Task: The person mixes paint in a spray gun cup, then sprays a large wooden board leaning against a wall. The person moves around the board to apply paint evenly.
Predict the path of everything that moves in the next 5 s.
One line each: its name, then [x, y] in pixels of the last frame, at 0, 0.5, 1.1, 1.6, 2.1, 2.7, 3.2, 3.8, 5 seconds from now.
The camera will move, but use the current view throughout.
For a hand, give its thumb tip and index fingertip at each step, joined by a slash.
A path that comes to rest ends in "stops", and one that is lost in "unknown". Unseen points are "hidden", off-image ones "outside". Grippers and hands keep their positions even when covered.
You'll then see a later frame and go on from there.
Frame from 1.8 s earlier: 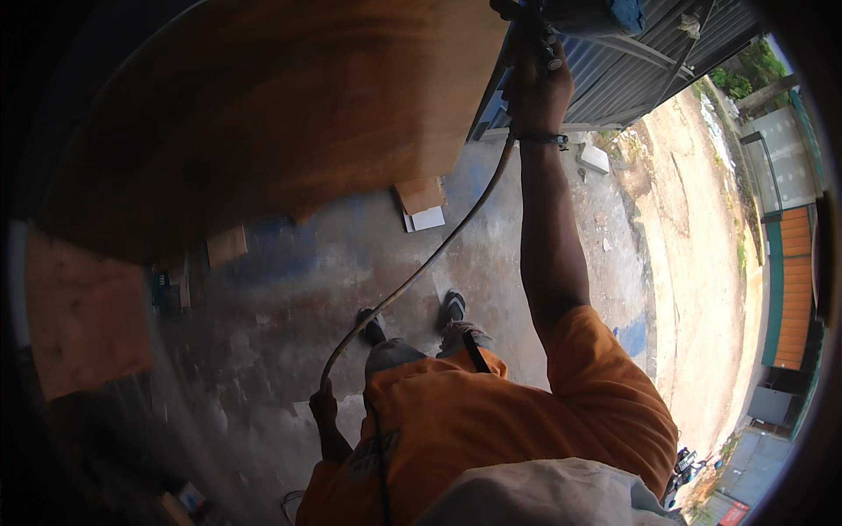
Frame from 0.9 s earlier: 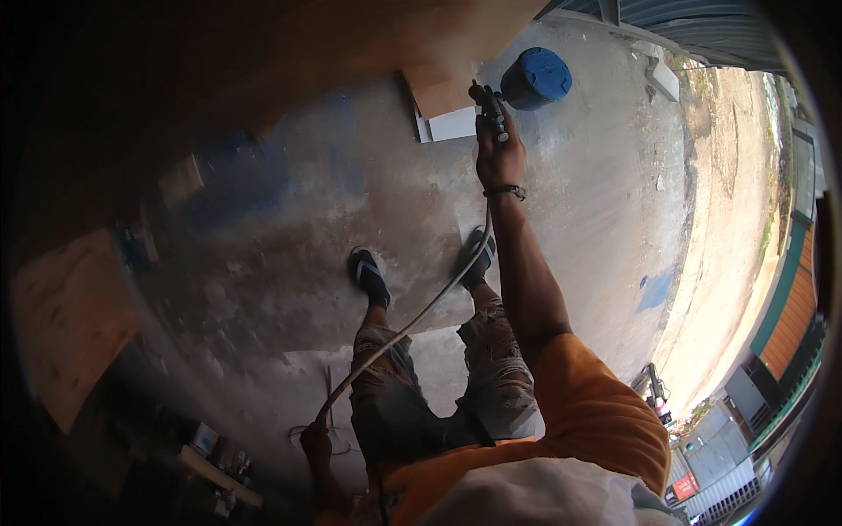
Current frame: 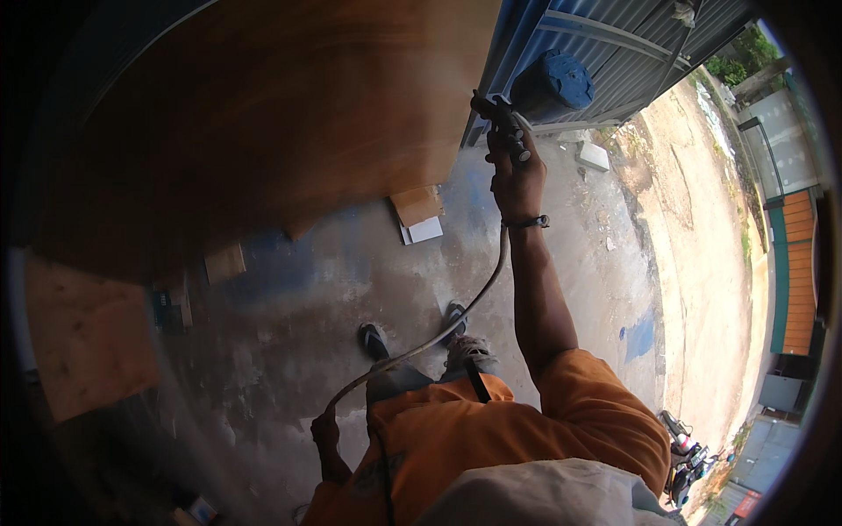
spray gun with blue cup: [528, 96] [574, 16] [468, 171] [456, 196] [504, 131] [636, 30] [508, 135] [460, 191] [601, 34]
long air hose: [425, 346] [410, 306] [412, 338] [412, 331] [445, 340] [467, 297] [446, 337] [432, 317] [463, 278]
left hand: [331, 409]/[331, 415] [333, 403]/[330, 396] [334, 426]/[334, 422] [343, 421]/[345, 436] [343, 422]/[343, 420] [383, 407]/[381, 420] [358, 427]/[356, 442] [365, 417]/[364, 434] [357, 405]/[355, 396]
right hand: [495, 137]/[504, 119] [529, 43]/[536, 30] [451, 194]/[457, 184] [442, 209]/[447, 206] [485, 162]/[491, 148] [606, 21]/outside [487, 162]/[494, 149] [447, 207]/[453, 198] [568, 55]/[570, 48]

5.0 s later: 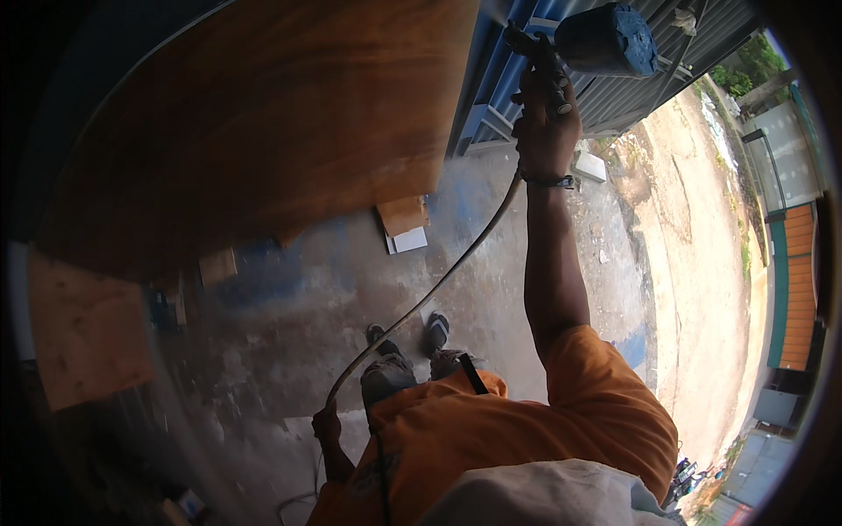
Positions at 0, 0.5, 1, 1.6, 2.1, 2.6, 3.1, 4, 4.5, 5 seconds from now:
spray gun with blue cup: [571, 50] [483, 173] [456, 204] [520, 140] [607, 41] [512, 145] [468, 200] [571, 105] [608, 90] [509, 189]
long air hose: [424, 301] [422, 330] [416, 330] [431, 338] [435, 283] [427, 324] [419, 321] [449, 330] [451, 306] [435, 341]
left hand: [331, 408]/[331, 400] [335, 418]/[332, 435] [342, 423]/[339, 440] [332, 407]/[328, 416] [336, 393]/[334, 406] [332, 414]/[327, 431] [334, 413]/[327, 429] [342, 395]/[336, 407] [348, 401]/[344, 414] [340, 414]/[333, 433]
right hand: [530, 76]/[536, 67] [465, 197]/[472, 184] [443, 221]/[449, 213] [495, 172]/[507, 154] [563, 66]/[576, 51] [488, 168]/[498, 157] [453, 216]/[460, 208] [542, 138]/[556, 119] [572, 116]/[581, 101] [491, 212]/[498, 200]

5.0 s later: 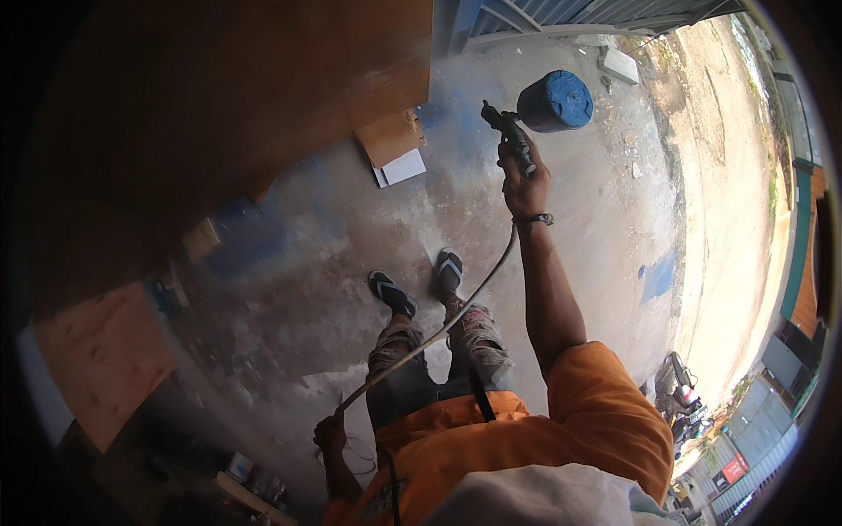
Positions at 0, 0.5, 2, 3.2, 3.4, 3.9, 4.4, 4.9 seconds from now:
spray gun with blue cup: [531, 112] [502, 146] [637, 463] [573, 493] [504, 510] outside outside outside
long air hose: [432, 341] [425, 330] [446, 455] [435, 513] [438, 518] outside outside outside
left hand: [339, 409]/[337, 423] [333, 406]/[329, 420] [358, 398]/[345, 400] [433, 479]/[425, 480] [438, 489]/[433, 491] [495, 492]/[507, 491] [463, 493]/[474, 488] [403, 502]/[406, 496]
right hand: [503, 150]/[514, 128] [481, 163]/[488, 156] [596, 475]/[624, 465] [558, 491]/[556, 485] [500, 506]/[497, 497] outside outside outside

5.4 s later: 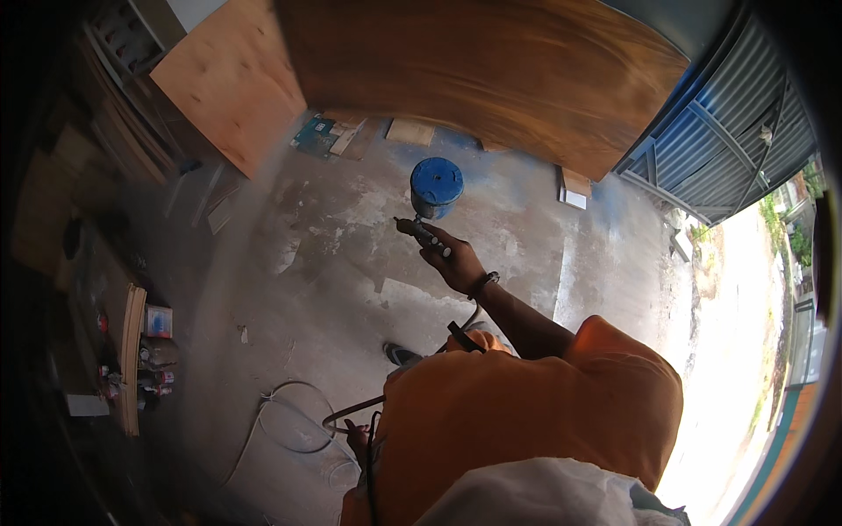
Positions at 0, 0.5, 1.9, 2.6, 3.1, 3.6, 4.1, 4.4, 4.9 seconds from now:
spray gun with blue cup: [430, 205] [344, 200] [269, 100] [275, 131] [287, 191] [267, 241] [238, 303] [237, 332] [286, 440]
long air hose: [331, 419] [251, 364] [190, 198] [205, 178] [197, 219] [192, 220] [161, 252] [163, 277] [193, 342]
left hand: [357, 418]/[360, 421] [287, 366]/[288, 367] [204, 236]/[204, 244] [220, 216]/[218, 219] [212, 251]/[209, 259] [204, 244]/[201, 250] [194, 229]/[200, 219] [70, 243]/[73, 230] [60, 372]/[64, 369]
right hand: [425, 253]/[425, 223] [344, 244]/[342, 216] [253, 126]/[263, 111] [255, 157]/[269, 138] [263, 219]/[279, 200] [246, 248]/[263, 239] [220, 301]/[236, 299] [218, 333]/[234, 331] [258, 426]/[276, 428]

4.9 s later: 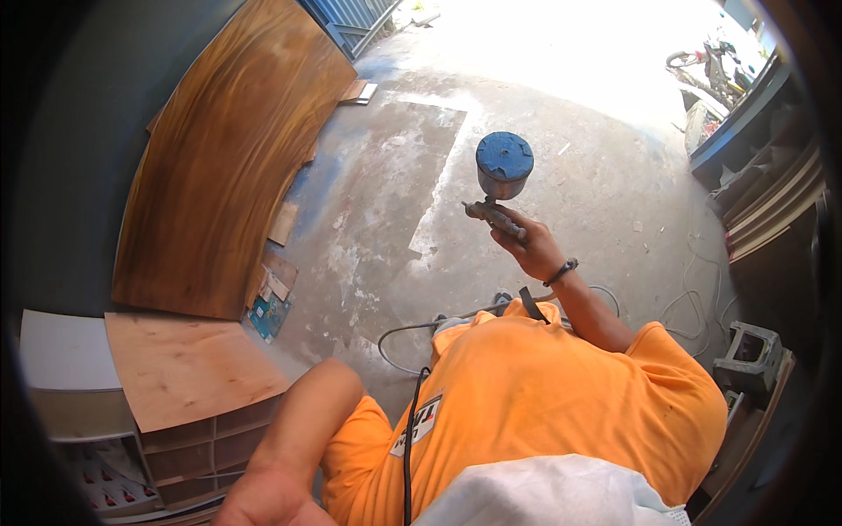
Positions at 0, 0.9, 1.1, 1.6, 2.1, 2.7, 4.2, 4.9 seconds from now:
spray gun with blue cup: [501, 185] [548, 74] [534, 44] outside outside outside outside outside
long air hose: [392, 331] [539, 160] [531, 121] [538, 57] [491, 60] [500, 165] [614, 453] outside
left hand: outside [384, 42]/[376, 54] outside outside outside [556, 131]/[548, 140] [675, 381]/[672, 371] [590, 519]/[594, 514]
right hand: [496, 234]/[493, 207] [536, 120]/[538, 105] [527, 92]/[530, 77] [517, 40]/[511, 27] [504, 21]/[493, 14] outside/[455, 3] [460, 501]/[449, 511] outside

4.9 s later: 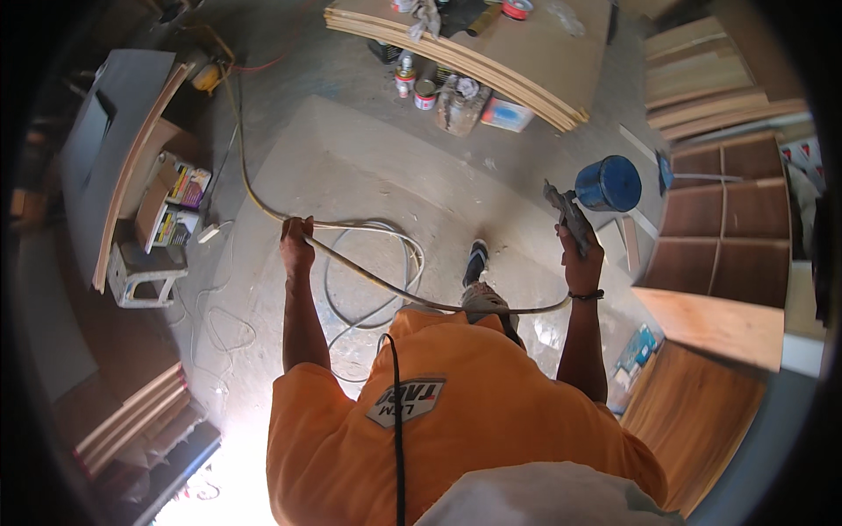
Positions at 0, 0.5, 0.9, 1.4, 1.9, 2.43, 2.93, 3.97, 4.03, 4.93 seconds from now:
spray gun with blue cup: [589, 195] [534, 51] [495, 73] [487, 120] [485, 126] stops
long air hose: [329, 251] [360, 202] [382, 190] [414, 171] [405, 174] [400, 203] [409, 255] stops
left hand: [309, 218]/[304, 225] [316, 233]/[309, 239] [337, 250]/[335, 243] [400, 176]/[400, 160] [459, 211]/[449, 202] [465, 219]/[455, 217] [442, 268]/[430, 270] [423, 349]/[423, 358] [414, 345]/[413, 353] [267, 204]/[267, 211]
right hand: [564, 229]/[572, 212] [527, 100]/[523, 90] [495, 120]/[495, 111] [487, 146]/[488, 141] [486, 152]/[485, 149] [492, 155]/[494, 151] [538, 187]/[537, 178] [572, 206]/[572, 199] [576, 214]/[577, 209] [503, 223]/[513, 218]

